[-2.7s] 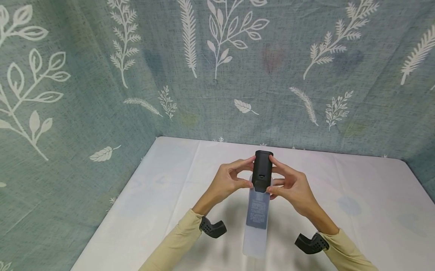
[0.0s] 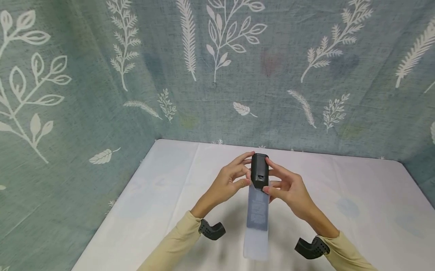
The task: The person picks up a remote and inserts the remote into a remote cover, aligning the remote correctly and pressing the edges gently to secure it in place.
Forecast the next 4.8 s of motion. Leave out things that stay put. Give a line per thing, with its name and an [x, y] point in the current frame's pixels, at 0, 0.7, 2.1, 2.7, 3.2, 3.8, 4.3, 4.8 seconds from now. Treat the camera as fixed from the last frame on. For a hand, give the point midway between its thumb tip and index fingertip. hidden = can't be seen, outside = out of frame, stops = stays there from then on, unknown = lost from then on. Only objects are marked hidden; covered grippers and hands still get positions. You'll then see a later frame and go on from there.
black remote control: [259, 190] [255, 194] [257, 197] [261, 200] [262, 202] [258, 204] [262, 202] [260, 200]
translucent silicone remote cover: [258, 219] [250, 222] [251, 225] [260, 229] [263, 231] [255, 228] [259, 226] [256, 225]
left hand: [242, 181] [242, 183] [245, 181] [246, 193] [246, 190] [247, 187] [249, 186] [249, 183]
right hand: [256, 174] [258, 190] [260, 194] [262, 193] [264, 195] [263, 199] stops

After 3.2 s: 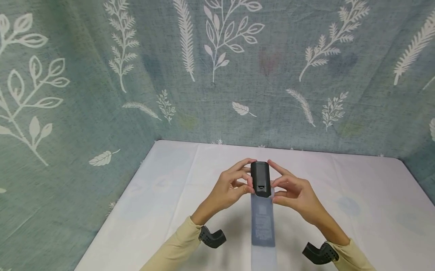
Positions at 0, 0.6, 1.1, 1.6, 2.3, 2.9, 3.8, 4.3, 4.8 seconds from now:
black remote control: [262, 202] [258, 204] [261, 202] [259, 199] [260, 205] [263, 199] [267, 197] [267, 201] [273, 209]
translucent silicone remote cover: [262, 230] [254, 228] [258, 225] [256, 224] [255, 228] [261, 216] [265, 213] [266, 217] [272, 223]
left hand: [245, 190] [246, 186] [249, 185] [248, 183] [250, 188] [257, 183] [254, 179] [252, 186] [254, 189]
right hand: [263, 194] [262, 198] [262, 198] [261, 198] [265, 195] [264, 188] [266, 186] [269, 188] [274, 182]

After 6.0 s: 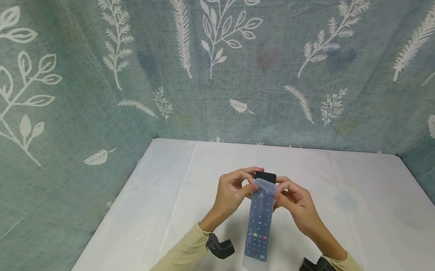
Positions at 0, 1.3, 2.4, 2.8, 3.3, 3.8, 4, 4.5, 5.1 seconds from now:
black remote control: [261, 215] [274, 219] [265, 207] [266, 211] [271, 208] [274, 210] [277, 214] [270, 211] [268, 203]
translucent silicone remote cover: [260, 225] [275, 230] [265, 216] [265, 219] [270, 218] [275, 220] [277, 224] [271, 220] [267, 210]
left hand: [249, 186] [254, 193] [251, 183] [253, 182] [256, 185] [255, 184] [256, 186] [252, 183] [254, 182]
right hand: [266, 194] [272, 191] [268, 185] [268, 188] [274, 190] [274, 188] [275, 185] [272, 189] [267, 187]

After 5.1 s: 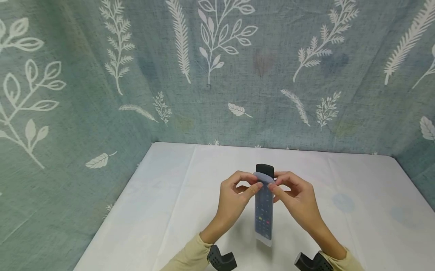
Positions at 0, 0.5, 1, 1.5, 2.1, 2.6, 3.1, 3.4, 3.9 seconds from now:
black remote control: [264, 202] [260, 193] [258, 201] [253, 208] [255, 212] [261, 213] [265, 213] [273, 213] [270, 223]
translucent silicone remote cover: [264, 209] [259, 201] [258, 211] [249, 219] [250, 223] [257, 225] [261, 225] [274, 225] [271, 231]
left hand: [251, 182] [250, 178] [245, 175] [245, 175] [252, 182] [254, 186] [257, 187] [254, 189] [249, 196]
right hand: [263, 186] [258, 183] [259, 183] [263, 194] [265, 195] [270, 192] [272, 183] [272, 184] [271, 193]

